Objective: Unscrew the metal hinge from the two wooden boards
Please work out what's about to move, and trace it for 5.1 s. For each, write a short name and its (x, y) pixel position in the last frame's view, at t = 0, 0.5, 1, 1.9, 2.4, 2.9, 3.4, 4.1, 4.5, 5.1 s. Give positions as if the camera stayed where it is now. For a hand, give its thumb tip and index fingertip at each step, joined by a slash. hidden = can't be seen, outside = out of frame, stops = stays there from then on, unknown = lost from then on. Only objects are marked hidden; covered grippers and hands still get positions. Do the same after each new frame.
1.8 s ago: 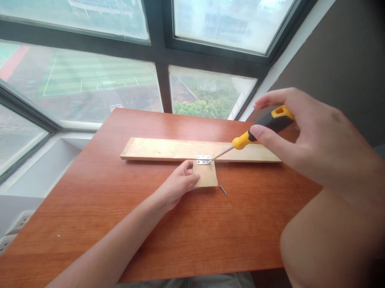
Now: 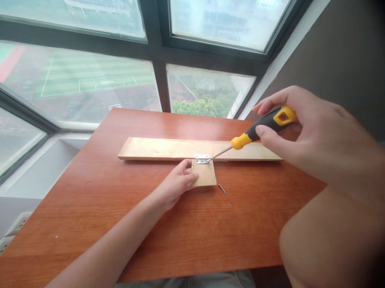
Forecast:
yellow and black screwdriver: (252, 134) (259, 139) (256, 134) hidden hidden (213, 156) (231, 170) (234, 181) (236, 175) (271, 174)
small square wooden board: (204, 174) (204, 174) (204, 174) (204, 173) (203, 174) (202, 174) (202, 176) (202, 177) (201, 177) (199, 180)
silver screw: (208, 161) (210, 161) (210, 161) (210, 160) (208, 161) (209, 159) (219, 172) (225, 187) stops
left hand: (204, 175)/(201, 167) (203, 175)/(201, 166) (204, 176)/(201, 166) (204, 175)/(202, 165) (204, 175)/(201, 166) (203, 176)/(200, 166) (201, 180)/(200, 168) (201, 179)/(200, 167) (200, 179)/(199, 168) (194, 174)/(192, 173)
right hand: (261, 129)/(260, 116) (264, 118)/(267, 113) (262, 124)/(264, 116) unknown

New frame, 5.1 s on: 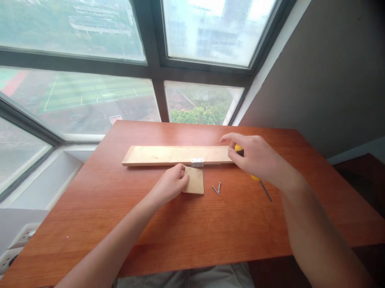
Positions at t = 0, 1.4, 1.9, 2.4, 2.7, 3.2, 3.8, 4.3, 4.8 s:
yellow and black screwdriver: (251, 172) (206, 130) (200, 133) (199, 133) (197, 134) stops
left hand: (190, 176)/(189, 175) (185, 158)/(186, 160) (187, 161)/(186, 160) (189, 172)/(185, 175) (191, 185)/(194, 180) (195, 189)/(189, 189) (198, 196)/(198, 178) (189, 174)/(179, 171) (189, 168)/(185, 149)
right hand: (231, 150)/(220, 144) (206, 102)/(202, 83) (200, 106)/(195, 90) (196, 110)/(192, 94) (195, 118)/(189, 96) (189, 122)/(186, 103) (189, 122)/(186, 104) (191, 120)/(192, 105) (196, 125)/(192, 114)

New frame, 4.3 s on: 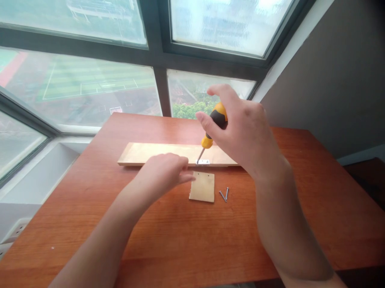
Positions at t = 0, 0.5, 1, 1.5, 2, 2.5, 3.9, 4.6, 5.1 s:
left hand: (194, 178)/(183, 174) (193, 170)/(189, 148) (194, 168)/(190, 148) stops
right hand: (204, 116)/(204, 96) (210, 122)/(204, 108) (211, 118)/(209, 111) (214, 118)/(209, 110) (216, 124)/(205, 109) (211, 119)/(209, 110) (211, 119)/(207, 112) (208, 120)/(210, 111) (212, 116)/(212, 109)

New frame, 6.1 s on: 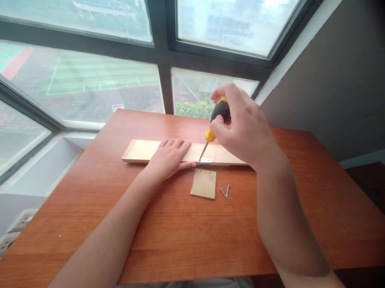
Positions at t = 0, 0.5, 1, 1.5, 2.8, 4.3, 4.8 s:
yellow and black screwdriver: (213, 130) (212, 129) (214, 129) (226, 128) (224, 131) (220, 128) (221, 132)
right hand: (219, 116)/(210, 103) (219, 115)/(210, 102) (226, 115)/(213, 101) (237, 112)/(226, 101) (227, 110)/(219, 106) (228, 110)/(218, 101) (221, 108)/(223, 106)

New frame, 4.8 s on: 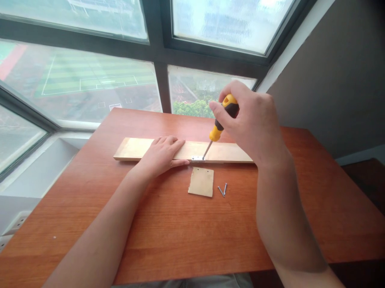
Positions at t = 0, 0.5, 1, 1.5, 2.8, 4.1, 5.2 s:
right hand: (216, 105)/(218, 103) (218, 108)/(218, 105) (223, 112)/(217, 106) (225, 116)/(217, 107) (228, 115)/(222, 107) (227, 118)/(220, 105) (224, 113)/(224, 115)

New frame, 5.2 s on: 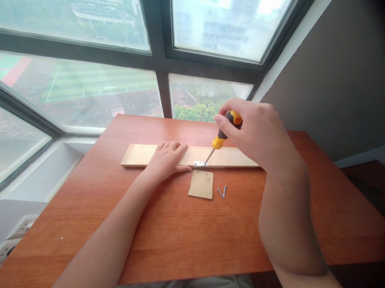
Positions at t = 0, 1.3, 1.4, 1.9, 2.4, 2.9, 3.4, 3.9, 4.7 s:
right hand: (222, 120)/(221, 121) (220, 118)/(225, 121) (226, 121)/(223, 120) (224, 128)/(221, 126) (225, 132)/(218, 123) (225, 130)/(218, 119) (226, 132)/(217, 119) (229, 130)/(219, 118) (224, 129)/(214, 119)

